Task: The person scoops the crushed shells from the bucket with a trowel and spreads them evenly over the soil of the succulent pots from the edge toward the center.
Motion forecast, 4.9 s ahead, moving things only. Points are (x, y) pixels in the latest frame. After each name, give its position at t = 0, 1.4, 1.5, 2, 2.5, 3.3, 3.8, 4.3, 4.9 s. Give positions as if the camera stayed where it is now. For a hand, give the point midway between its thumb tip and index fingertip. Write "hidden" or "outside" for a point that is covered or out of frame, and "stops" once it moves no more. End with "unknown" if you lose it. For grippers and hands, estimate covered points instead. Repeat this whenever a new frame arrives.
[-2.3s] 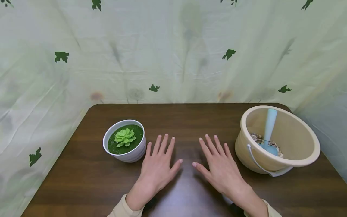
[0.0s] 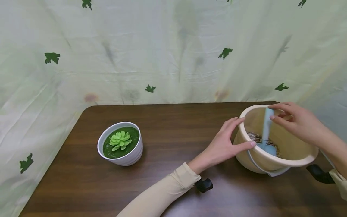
light blue trowel: (266, 135) (267, 125) (266, 126) (263, 134) (265, 138) (278, 129) (285, 125) (284, 124) (282, 123)
left hand: (244, 130) (245, 130) (245, 129) (244, 129) (245, 130) (244, 130) (242, 131) (226, 140) (199, 159)
right hand: (264, 113) (272, 114) (270, 114) (262, 122) (266, 121) unknown

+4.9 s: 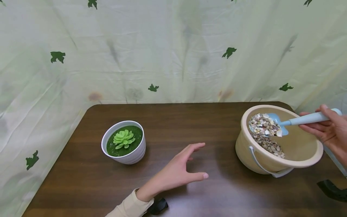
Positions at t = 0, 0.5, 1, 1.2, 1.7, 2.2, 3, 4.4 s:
light blue trowel: (287, 123) (280, 122) (272, 120) (267, 120) (257, 118) (244, 117) (244, 117) (194, 118)
white pot with succulent: (124, 142) (124, 142) (124, 142) (124, 142) (124, 142) (124, 142) (151, 134) (153, 133)
left hand: (202, 158) (166, 169) (116, 170) (101, 161) (103, 144) (111, 141) (138, 131) (140, 130)

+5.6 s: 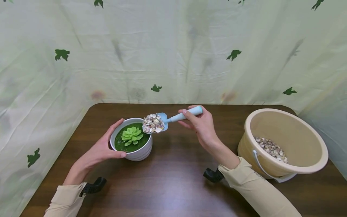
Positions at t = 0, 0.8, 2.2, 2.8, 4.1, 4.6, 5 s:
right hand: (180, 110) (177, 109) (178, 106) (177, 106) stops

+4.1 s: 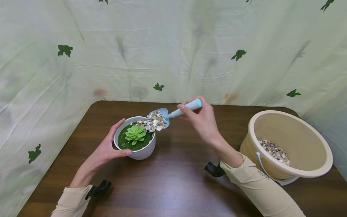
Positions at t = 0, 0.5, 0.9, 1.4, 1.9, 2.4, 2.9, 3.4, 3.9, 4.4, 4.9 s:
light blue trowel: (170, 116) (171, 116) (171, 116) (171, 116) (173, 117) (172, 117) (172, 117) (172, 117) (172, 117) (175, 118) (177, 118)
right hand: (178, 106) (179, 106) (179, 106) (178, 106) (180, 107) (180, 107) (180, 108) (179, 108) (179, 108) (182, 109) (184, 109)

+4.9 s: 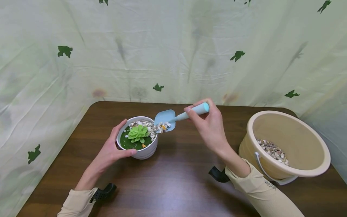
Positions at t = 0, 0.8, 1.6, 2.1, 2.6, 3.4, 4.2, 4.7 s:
light blue trowel: (177, 118) (178, 120) (177, 120) (177, 119) (177, 120) (175, 120) (175, 119) (186, 117)
right hand: (184, 110) (185, 111) (183, 112) (183, 111) (182, 111) (176, 113) (176, 116) (196, 111)

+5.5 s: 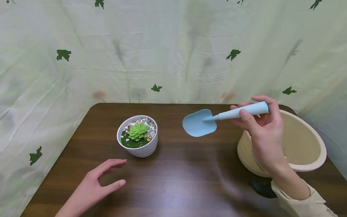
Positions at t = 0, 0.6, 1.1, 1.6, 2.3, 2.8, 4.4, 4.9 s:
light blue trowel: (220, 117) (277, 115) (294, 125) (279, 122) (281, 138) (272, 139) hidden (289, 125)
left hand: (122, 170) (167, 176) (211, 152) (245, 129) (254, 130) (253, 130) (250, 128) (243, 128)
right hand: (241, 106) (311, 108) (311, 111) (283, 115) (280, 123) (270, 124) unknown

